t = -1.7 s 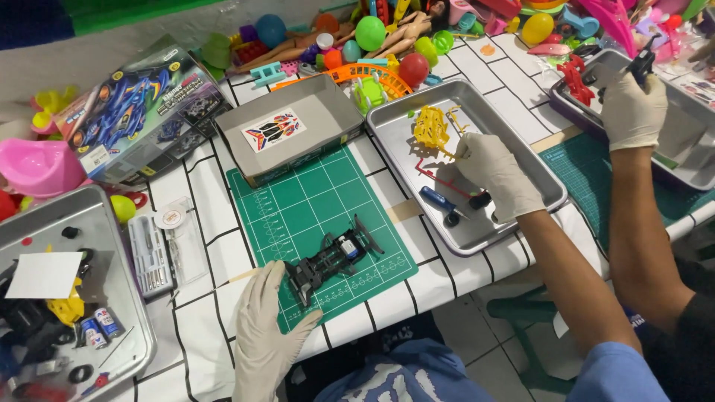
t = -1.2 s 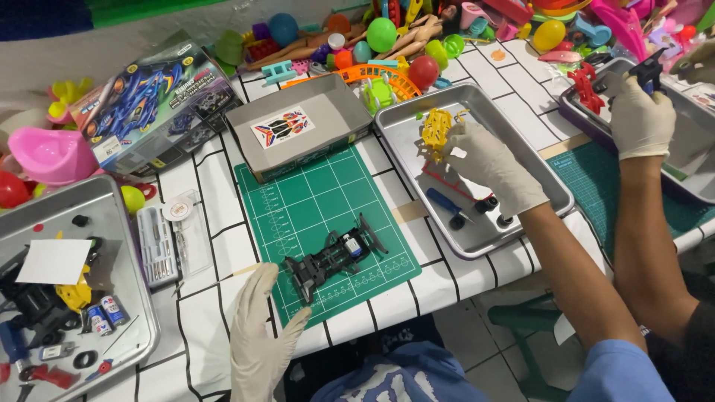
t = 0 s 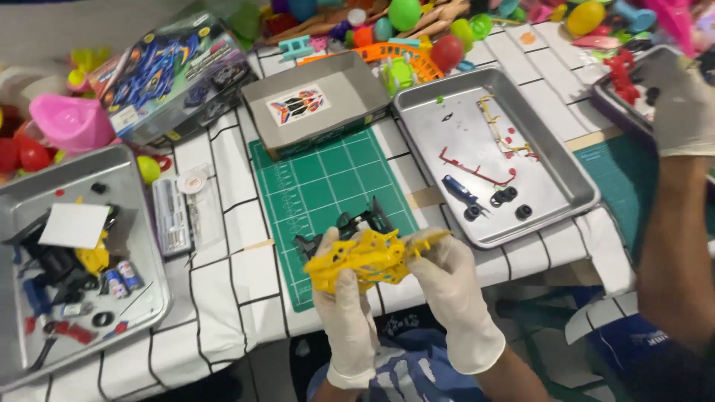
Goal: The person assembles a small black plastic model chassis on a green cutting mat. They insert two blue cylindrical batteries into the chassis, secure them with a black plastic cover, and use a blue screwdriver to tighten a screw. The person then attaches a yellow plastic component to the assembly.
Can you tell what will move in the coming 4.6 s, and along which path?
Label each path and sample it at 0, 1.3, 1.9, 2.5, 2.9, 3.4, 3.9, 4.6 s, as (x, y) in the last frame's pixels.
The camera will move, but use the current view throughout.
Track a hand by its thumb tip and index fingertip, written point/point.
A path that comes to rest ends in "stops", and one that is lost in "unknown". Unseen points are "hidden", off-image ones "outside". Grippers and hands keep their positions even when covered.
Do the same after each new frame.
yellow plastic car body shell: (357, 261) (315, 283) (344, 300) (354, 310) (357, 312) (358, 320) (347, 326) (350, 344)
small yellow rear wing: (429, 239) (372, 292) (363, 312) (369, 330) (368, 333) (372, 348) (366, 351) (370, 371)
left hand: (348, 275)/(339, 235) (320, 309)/(287, 305) (358, 313)/(338, 294) (352, 323)/(350, 307) (354, 325)/(351, 313) (368, 333)/(352, 320) (356, 348)/(353, 336) (359, 373)/(350, 355)
right hand: (413, 255)/(412, 246) (371, 299)/(374, 284) (369, 307)/(367, 302) (372, 331)/(384, 320) (376, 335)/(388, 321) (376, 340)/(391, 323) (370, 358)/(360, 313) (365, 375)/(356, 341)

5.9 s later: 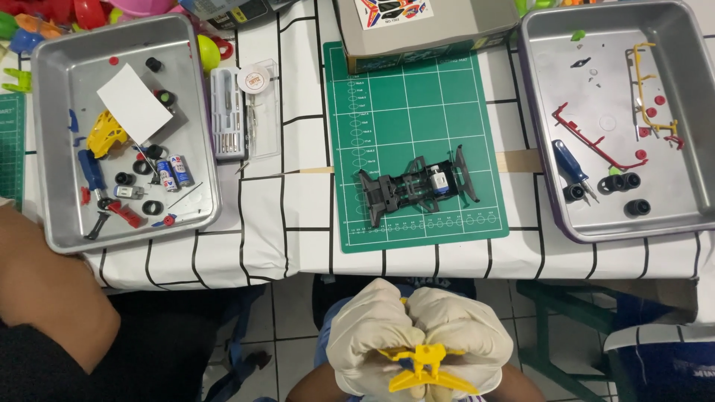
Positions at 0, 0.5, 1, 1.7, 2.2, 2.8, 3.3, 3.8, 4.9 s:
yellow plastic car body shell: (426, 354) (429, 367) (418, 355) (537, 285) (697, 99) (694, 68) stops
small black wheel: (637, 208) (637, 208) (637, 208) (637, 208) (637, 208) (630, 203) (624, 200) (643, 204) (631, 117)
right hand: outside/(429, 360) outside/(459, 390) (436, 369)/(431, 322) (556, 250)/(573, 223) outside/(704, 106) (611, 207)/(595, 192) (623, 200)/(608, 194) (654, 212)/(659, 185) (649, 125)/(619, 101)

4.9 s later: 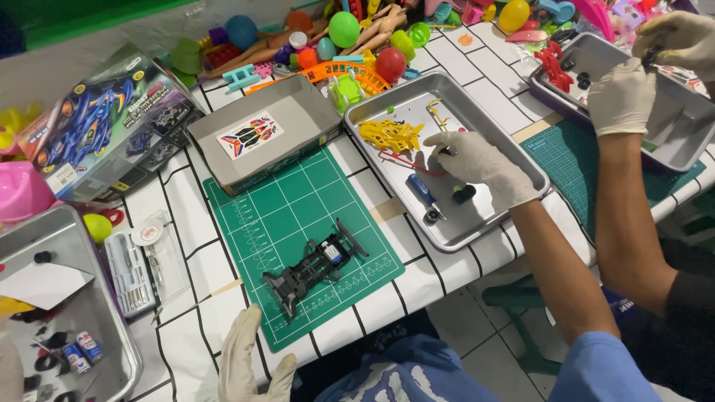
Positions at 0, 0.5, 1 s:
small black wheel: (445, 151) (466, 183) (393, 298)
left hand: (294, 352)/(253, 312) (356, 353)/(336, 313) (404, 307)/(392, 288)
right hand: (448, 155)/(426, 146) (462, 195)/(457, 177) (410, 284)/(400, 280)

